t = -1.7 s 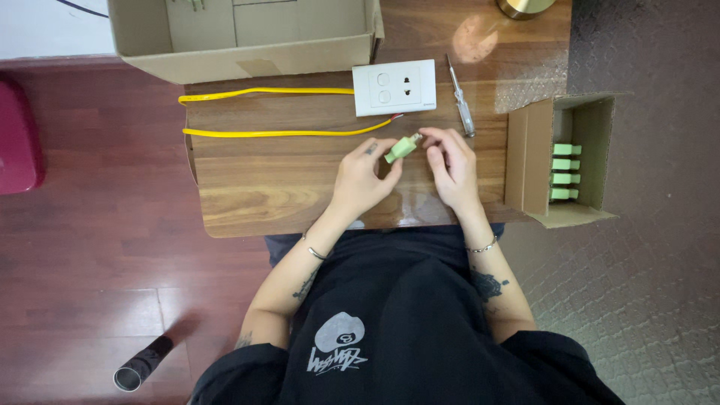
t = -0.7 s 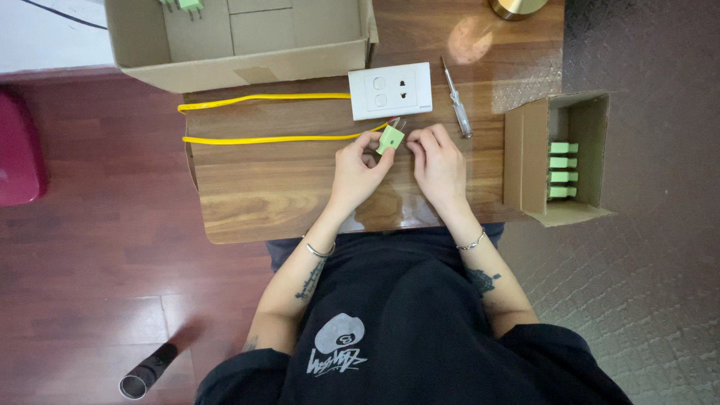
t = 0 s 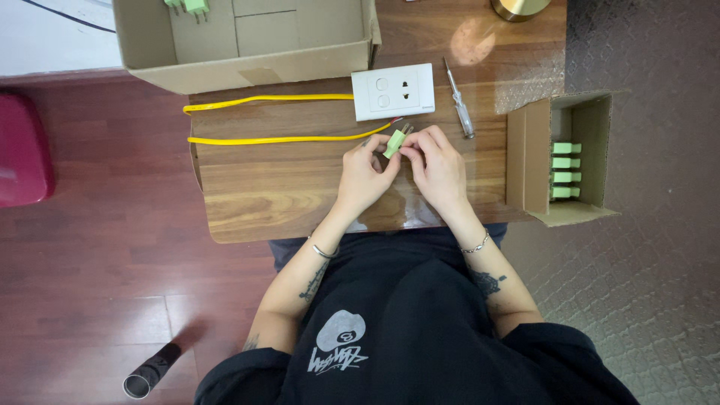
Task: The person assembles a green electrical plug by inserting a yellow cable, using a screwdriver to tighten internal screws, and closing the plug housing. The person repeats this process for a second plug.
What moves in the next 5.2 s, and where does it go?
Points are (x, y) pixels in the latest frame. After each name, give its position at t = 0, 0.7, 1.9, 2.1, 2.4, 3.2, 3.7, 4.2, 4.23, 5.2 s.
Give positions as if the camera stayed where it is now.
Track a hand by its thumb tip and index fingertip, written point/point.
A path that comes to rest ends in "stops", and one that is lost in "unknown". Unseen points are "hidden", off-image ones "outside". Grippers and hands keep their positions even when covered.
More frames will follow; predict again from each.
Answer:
green electrical plug: (395, 143) (393, 145) (396, 141) (396, 139) (395, 138) (394, 140) (394, 140) (393, 138) (392, 138) (381, 134)
clear-handled tester screwdriver: (458, 101) (458, 101) (462, 111) (469, 129) (447, 163) (423, 167) (423, 165) (423, 158) (423, 158) (415, 155)
left hand: (396, 156)/(396, 142) (393, 158)/(395, 146) (389, 154)/(391, 142) (388, 152)/(390, 141) (389, 151)/(390, 141) (390, 153)/(390, 143) (389, 154)/(389, 144) (389, 151)/(388, 141) (388, 151)/(387, 142) (378, 146)/(376, 140)
right hand: (401, 147)/(406, 148) (398, 144)/(404, 144) (463, 125)/(475, 124) (477, 139)/(484, 136) (452, 172)/(456, 168) (432, 178)/(429, 172) (434, 180)/(432, 171) (426, 167)/(432, 152) stops

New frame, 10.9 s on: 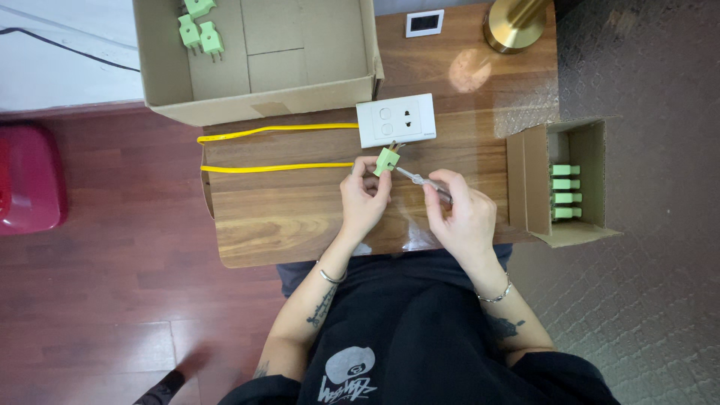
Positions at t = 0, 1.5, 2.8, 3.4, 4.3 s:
clear-handled tester screwdriver: (422, 182) (414, 184) (418, 181) (427, 182) (454, 135)
right hand: (427, 188)/(431, 179) (413, 188)/(427, 191) (418, 183)/(430, 186) (432, 187)/(440, 186) (451, 148)/(463, 150)

